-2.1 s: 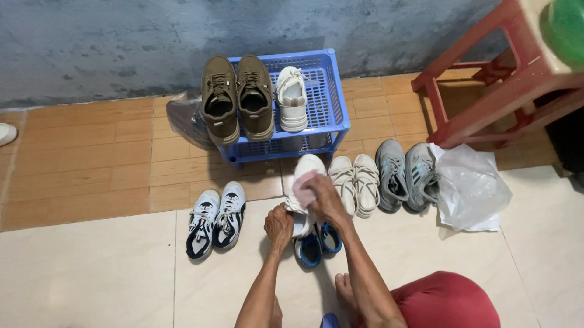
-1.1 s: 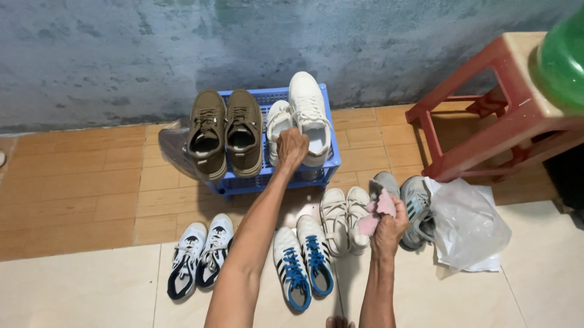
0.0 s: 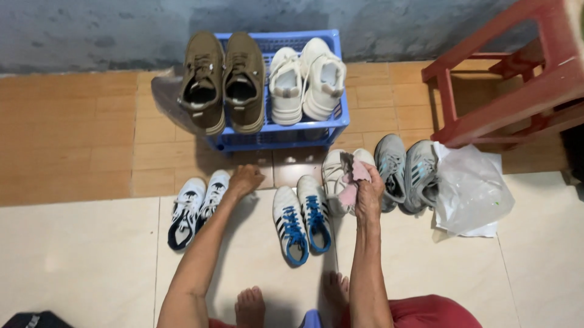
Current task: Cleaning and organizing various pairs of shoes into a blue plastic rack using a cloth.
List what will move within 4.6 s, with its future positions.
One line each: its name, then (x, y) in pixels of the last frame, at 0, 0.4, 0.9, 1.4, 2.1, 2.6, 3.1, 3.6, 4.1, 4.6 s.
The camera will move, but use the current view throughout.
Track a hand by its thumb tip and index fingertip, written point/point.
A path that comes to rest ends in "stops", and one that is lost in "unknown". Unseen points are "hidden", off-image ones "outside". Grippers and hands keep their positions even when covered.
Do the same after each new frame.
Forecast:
pink cloth: (355, 179) (311, 185) (290, 196) (292, 194) (304, 185) (299, 195) (255, 200) (254, 209) (292, 193) (273, 206)
white sneaker with black stripes: (214, 194) (214, 194) (214, 200) (245, 203) (247, 203) (270, 207) (266, 190) (262, 189) (258, 185) (257, 201)
left hand: (263, 176)/(259, 176) (208, 196)/(205, 194) (229, 227)/(205, 204) (248, 232)/(236, 204) (249, 234)/(246, 233) (279, 220)/(272, 222) (250, 185)/(263, 191) (246, 178)/(252, 179) (266, 191)/(256, 186) (267, 205)/(260, 215)
right hand: (356, 171)/(356, 161) (311, 183)/(310, 170) (290, 194)/(284, 182) (292, 192)/(289, 180) (309, 185)/(311, 173) (303, 195)/(300, 182) (257, 211)/(255, 197) (257, 220)/(253, 208) (298, 202)/(295, 189) (270, 212)/(272, 201)

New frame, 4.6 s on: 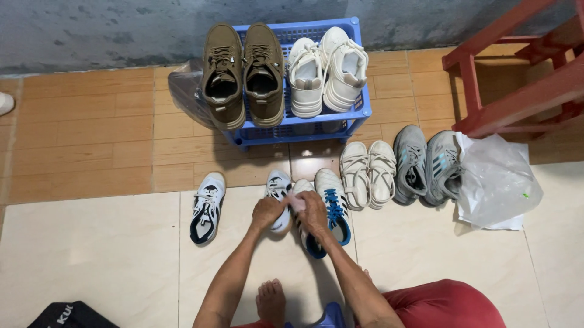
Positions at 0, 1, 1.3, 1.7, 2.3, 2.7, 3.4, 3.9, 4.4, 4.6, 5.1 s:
pink cloth: (296, 201) (313, 184) (344, 181) (356, 180) (366, 170) (336, 179) (300, 200) (290, 208) (291, 202) (285, 204) (299, 194)
white sneaker with black stripes: (278, 197) (313, 216) (321, 192) (328, 194) (325, 189) (317, 205) (268, 202) (264, 209) (261, 221) (258, 220) (269, 229)
left hand: (288, 200)/(281, 211) (318, 219)/(312, 218) (321, 222)/(316, 218) (320, 230)/(319, 229) (316, 221)/(316, 224) (321, 230)/(318, 232) (282, 225)/(284, 217) (280, 239)/(276, 233) (271, 211)/(274, 213) (261, 216)/(271, 213) (242, 246)/(249, 235)
right hand: (292, 207)/(295, 197) (310, 187)/(312, 177) (352, 185)/(347, 173) (360, 181)/(361, 172) (365, 172)/(369, 163) (336, 177)/(335, 170) (310, 206)/(297, 196) (299, 213)/(288, 203) (297, 206)/(289, 196) (296, 209)/(285, 199) (305, 197)/(298, 187)

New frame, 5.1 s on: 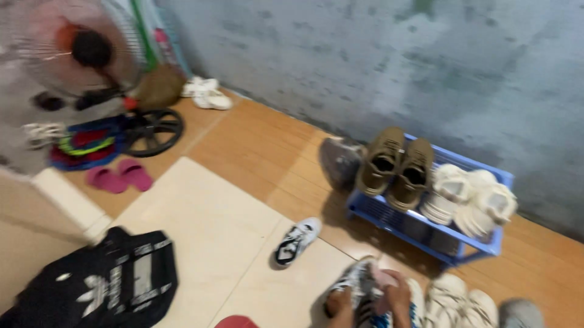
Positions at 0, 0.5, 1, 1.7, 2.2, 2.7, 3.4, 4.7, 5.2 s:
pink cloth: (382, 278) (382, 268) (426, 270) (344, 280) (403, 272) (385, 286) (382, 280) (428, 279) (392, 279)
white sneaker with black stripes: (351, 283) (363, 280) (377, 276) (399, 304) (374, 277) (342, 254) (352, 290) stops
white sneaker with black stripes: (297, 242) (297, 242) (297, 242) (297, 242) (297, 242) (297, 242) (297, 242) (353, 247) (355, 244)
right hand: (387, 285)/(384, 271) (386, 275)/(386, 260) (429, 274)/(433, 265) (345, 281)/(347, 275) (405, 287)/(409, 270) (392, 296)/(389, 282) (386, 289)/(384, 274) (432, 284)/(433, 270) (395, 282)/(396, 268)

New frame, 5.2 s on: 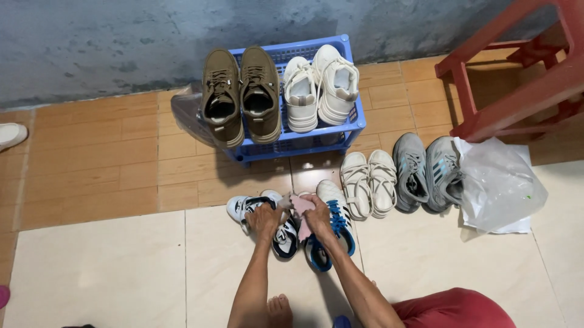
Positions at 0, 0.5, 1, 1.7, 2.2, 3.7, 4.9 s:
pink cloth: (302, 210) (295, 203) (299, 208) (294, 211) (291, 214) (336, 202) (321, 215)
white sneaker with black stripes: (253, 207) (279, 207) (289, 231) (280, 251) (276, 243) (306, 248) (292, 237)
left hand: (287, 204)/(278, 207) (285, 197)/(294, 206) (278, 218)/(287, 215) (265, 235)/(275, 232) (256, 232)/(267, 220) (319, 273)/(311, 266) (297, 257)/(297, 254)
right hand: (306, 212)/(301, 198) (301, 210)/(296, 196) (308, 212)/(299, 200) (297, 217)/(290, 205) (295, 216)/(293, 206) (341, 208)/(339, 196) (329, 207)/(325, 211)

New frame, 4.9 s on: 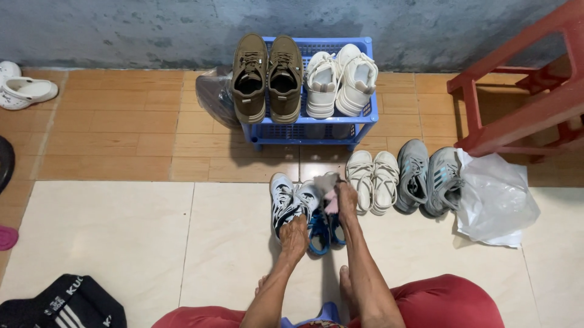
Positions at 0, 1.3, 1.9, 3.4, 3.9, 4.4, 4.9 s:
pink cloth: (329, 191) (345, 182) hidden (278, 197) (279, 256) (299, 256) (299, 256)
white sneaker with black stripes: (281, 200) (281, 200) (281, 200) (281, 200) (281, 200) (282, 189) (273, 198)
white sneaker with black stripes: (301, 206) (321, 213) (332, 222) (254, 184) (254, 185) (260, 190) (255, 185)
left hand: (303, 226)/(303, 224) (322, 237)/(324, 232) (326, 260)/(333, 240) (269, 198)/(263, 189) (263, 197)/(259, 195) (267, 200)/(263, 202) (266, 195)/(260, 199)
right hand: (338, 184)/(333, 188) (340, 185)/(344, 175) (286, 250)/(285, 245) (288, 207)/(284, 195) (285, 257)/(285, 247) (287, 234)/(286, 224) (290, 230)/(288, 223)

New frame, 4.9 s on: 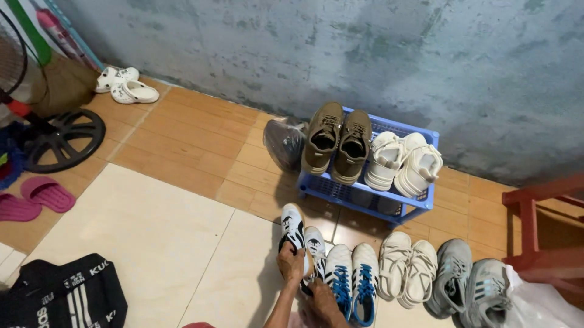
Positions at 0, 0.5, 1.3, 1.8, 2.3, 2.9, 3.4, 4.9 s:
pink cloth: (300, 320) (300, 320) (300, 320) (300, 320) (300, 320) (300, 320) (300, 320) (317, 325)
white sneaker with black stripes: (314, 255) (344, 249) (368, 194) (355, 187) (350, 193) stops
white sneaker with black stripes: (294, 235) (301, 235) (328, 194) (325, 187) (325, 190) stops
left hand: (301, 248)/(293, 251) (309, 249)/(301, 250) (336, 205)/(331, 201) (334, 195)/(329, 196) (333, 203)/(327, 202) (325, 203)/(321, 206) (323, 204)/(315, 205) (331, 295)/(325, 288)
right hand: (309, 293)/(308, 286) (331, 273)/(337, 261) (352, 221)/(357, 209) (349, 201)/(353, 198) (349, 203)/(354, 197) (354, 216)/(361, 214) (358, 227)/(358, 224) (333, 312)/(337, 305)

